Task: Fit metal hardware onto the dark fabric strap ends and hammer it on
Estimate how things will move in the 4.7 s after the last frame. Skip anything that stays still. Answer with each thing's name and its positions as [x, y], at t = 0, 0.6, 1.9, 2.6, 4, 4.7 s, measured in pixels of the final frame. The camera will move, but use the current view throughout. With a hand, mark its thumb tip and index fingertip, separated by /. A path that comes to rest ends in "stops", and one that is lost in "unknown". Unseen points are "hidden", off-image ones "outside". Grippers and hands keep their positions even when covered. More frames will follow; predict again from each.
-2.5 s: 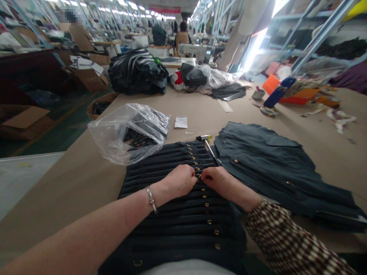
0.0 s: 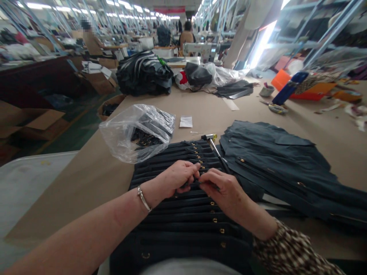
bunch of small dark fabric straps: [185, 186] [190, 185] hidden hidden [193, 207] hidden
short dark fabric strap: hidden [201, 175] [207, 189] [205, 188] hidden hidden
short dark fabric strap: hidden hidden hidden hidden [211, 191] [212, 200]
left hand: [202, 165]/[198, 177] [205, 166]/[199, 175] [204, 189]/[201, 197] [202, 190]/[198, 196] [210, 189]/[204, 196] [208, 200]/[205, 209]
right hand: [203, 183]/[200, 185] [203, 173]/[203, 174] [218, 193]/[212, 196] [216, 191]/[214, 197] [214, 195]/[213, 192] [221, 201]/[214, 205]

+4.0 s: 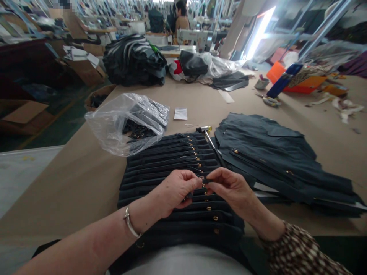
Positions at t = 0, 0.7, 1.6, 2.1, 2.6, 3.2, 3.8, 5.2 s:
short dark fabric strap: [205, 181] [206, 190] [206, 188] [204, 188] [205, 189] [200, 187] hidden hidden
left hand: [204, 178]/[198, 186] [203, 190]/[200, 199] [202, 189]/[198, 198] [203, 191]/[199, 200] [202, 191]/[196, 200] [198, 189]/[193, 197] [198, 162]/[203, 181] [203, 197]/[197, 206]
right hand: [208, 185]/[207, 182] [214, 191]/[208, 195] [212, 190]/[205, 191] [209, 194]/[205, 198] [215, 192]/[211, 197] [211, 188]/[211, 193] [192, 193]/[189, 191] [214, 200]/[210, 205]

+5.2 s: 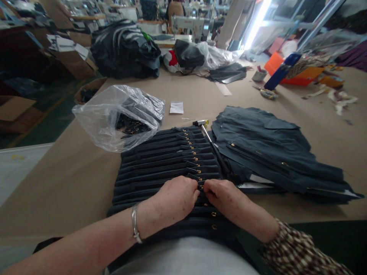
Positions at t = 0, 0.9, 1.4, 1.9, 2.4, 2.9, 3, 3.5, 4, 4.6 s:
short dark fabric strap: hidden [199, 195] [208, 197] [205, 196] [204, 196] hidden hidden hidden hidden hidden
short dark fabric strap: hidden hidden hidden hidden hidden hidden hidden hidden [214, 186] [213, 209]
left hand: [199, 190]/[193, 199] [191, 155]/[198, 176] [206, 196]/[199, 204] [207, 197]/[200, 208] [206, 199]/[198, 207] [212, 189]/[208, 198] [209, 176]/[211, 193] [205, 172]/[208, 191] [215, 184]/[211, 197] [212, 209]/[207, 219]
right hand: [211, 192]/[207, 198] [184, 192]/[184, 192] [209, 194]/[207, 191] [213, 201]/[205, 205] [213, 201]/[209, 206] [203, 195]/[200, 196] [195, 199]/[194, 195] [199, 199]/[194, 204] [211, 190]/[212, 192] [218, 209]/[215, 213]

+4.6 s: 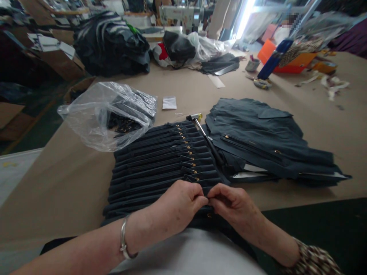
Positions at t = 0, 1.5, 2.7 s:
left hand: [205, 199]/[202, 209] [200, 198]/[196, 205] [208, 208]/[203, 219]
right hand: [212, 200]/[209, 203] [216, 200]/[212, 204] [213, 212]/[207, 216]

